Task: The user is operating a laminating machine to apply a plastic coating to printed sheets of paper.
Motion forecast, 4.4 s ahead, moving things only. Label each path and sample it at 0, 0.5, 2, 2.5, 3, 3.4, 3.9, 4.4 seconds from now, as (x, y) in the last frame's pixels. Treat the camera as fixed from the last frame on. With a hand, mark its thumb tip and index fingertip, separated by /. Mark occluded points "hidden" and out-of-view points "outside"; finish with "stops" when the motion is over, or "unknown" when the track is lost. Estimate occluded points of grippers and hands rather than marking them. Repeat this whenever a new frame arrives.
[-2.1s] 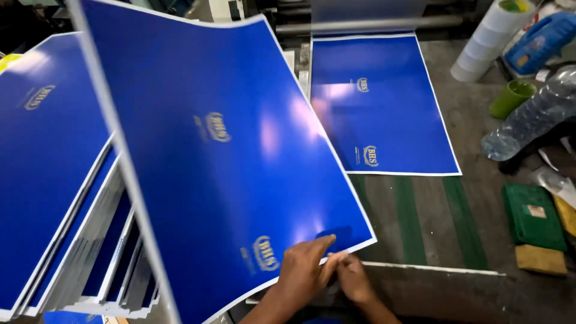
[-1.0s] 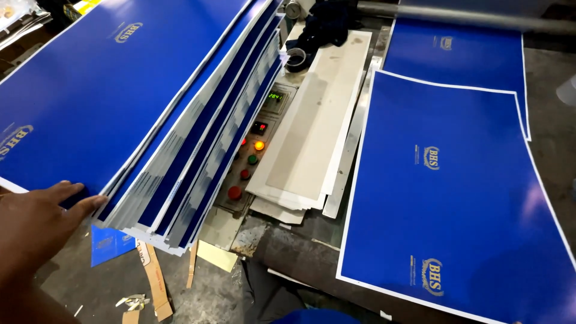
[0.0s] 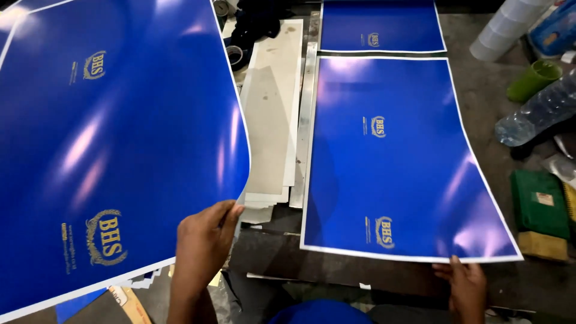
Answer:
blue BHS printed sheet: (396, 151) (378, 42) stops
blue BHS printed sheet: (112, 144) (136, 144) hidden hidden (419, 179) (409, 155) (423, 113) (423, 113)
blue BHS printed sheet: hidden outside outside (46, 44) (44, 101) (101, 151) (132, 149) (213, 153)
left hand: (241, 207)/(234, 204) (270, 217)/(265, 211) (26, 281)/outside unknown
right hand: (453, 257)/(452, 250) (420, 234)/(421, 224) unknown

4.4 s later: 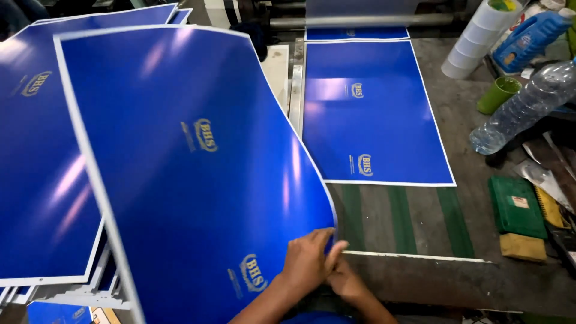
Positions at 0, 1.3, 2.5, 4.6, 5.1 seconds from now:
blue BHS printed sheet: (203, 171) (391, 181) (379, 150) (343, 62) (343, 62)
blue BHS printed sheet: (40, 153) outside (114, 167) hidden (388, 188)
left hand: (338, 240)/(330, 232) (36, 293)/(27, 304) (246, 226)/(241, 221) (23, 291)/outside unknown
right hand: (321, 266)/(324, 256) (488, 259)/(492, 243) (443, 230)/(444, 228) unknown

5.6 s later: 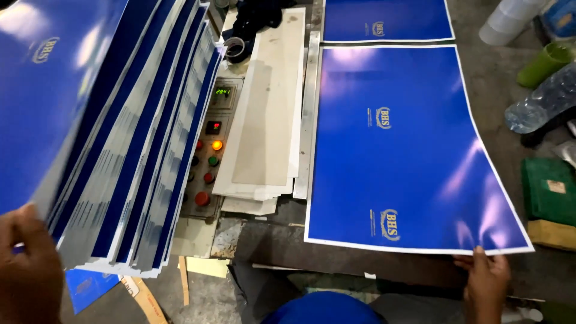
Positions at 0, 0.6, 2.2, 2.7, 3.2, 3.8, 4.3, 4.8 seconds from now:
blue BHS printed sheet: (400, 146) (382, 25) (382, 25) (382, 25) (382, 25) (382, 25) (382, 25) hidden
blue BHS printed sheet: hidden (97, 132) hidden (418, 158) (411, 161) (405, 117) (398, 14) (398, 14)
blue BHS printed sheet: hidden hidden outside (38, 135) (108, 140) (111, 132) (137, 150) (215, 160)
right hand: (479, 247)/(478, 242) (431, 226)/(436, 215) unknown

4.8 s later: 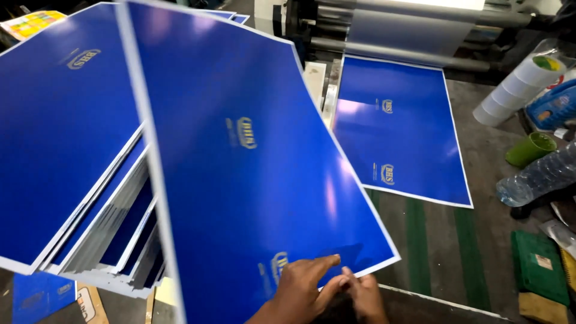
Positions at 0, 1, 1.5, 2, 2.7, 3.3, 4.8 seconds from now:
blue BHS printed sheet: (252, 176) (416, 207) (445, 203) (458, 190) (408, 91) stops
blue BHS printed sheet: (63, 126) (63, 126) (105, 115) (155, 103) (218, 134) (289, 178) (420, 216)
left hand: (343, 280)/(336, 260) (39, 237)/(19, 224) unknown
right hand: (348, 272)/(342, 270) outside/(493, 312) outside outside/(472, 318) (416, 269)/(421, 261) (346, 282)/(343, 274) outside

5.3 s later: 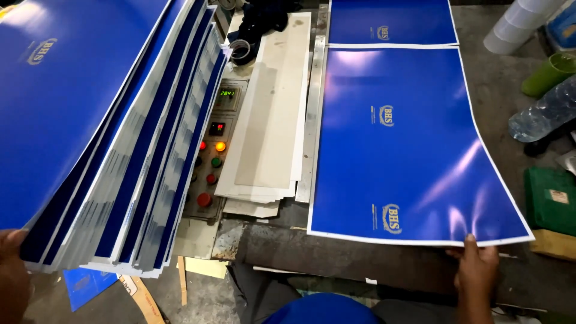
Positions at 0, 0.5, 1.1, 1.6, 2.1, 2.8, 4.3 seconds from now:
blue BHS printed sheet: (403, 142) (392, 109) stops
blue BHS printed sheet: hidden hidden (179, 141) (328, 140) (391, 149) (422, 165) (395, 87)
blue BHS printed sheet: hidden hidden outside outside outside (65, 69) (145, 125)
right hand: (469, 235)/(472, 229) (433, 233)/(435, 223) (314, 250)/(310, 230) (412, 224)/(416, 213) (489, 255)/(498, 238) (510, 281)/(513, 275) (333, 244)/(331, 217)

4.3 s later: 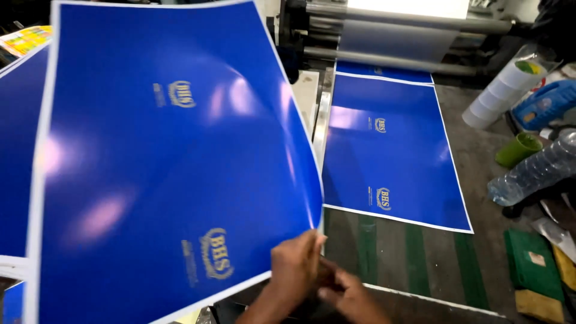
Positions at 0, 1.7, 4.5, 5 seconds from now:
blue BHS printed sheet: (176, 153) hidden (389, 93) (389, 93)
blue BHS printed sheet: (18, 144) (60, 111) hidden hidden
blue BHS printed sheet: hidden (90, 192) (90, 192) (58, 148)
left hand: (321, 238)/(315, 240) outside (79, 269)/(35, 275) (71, 239)/(68, 246)

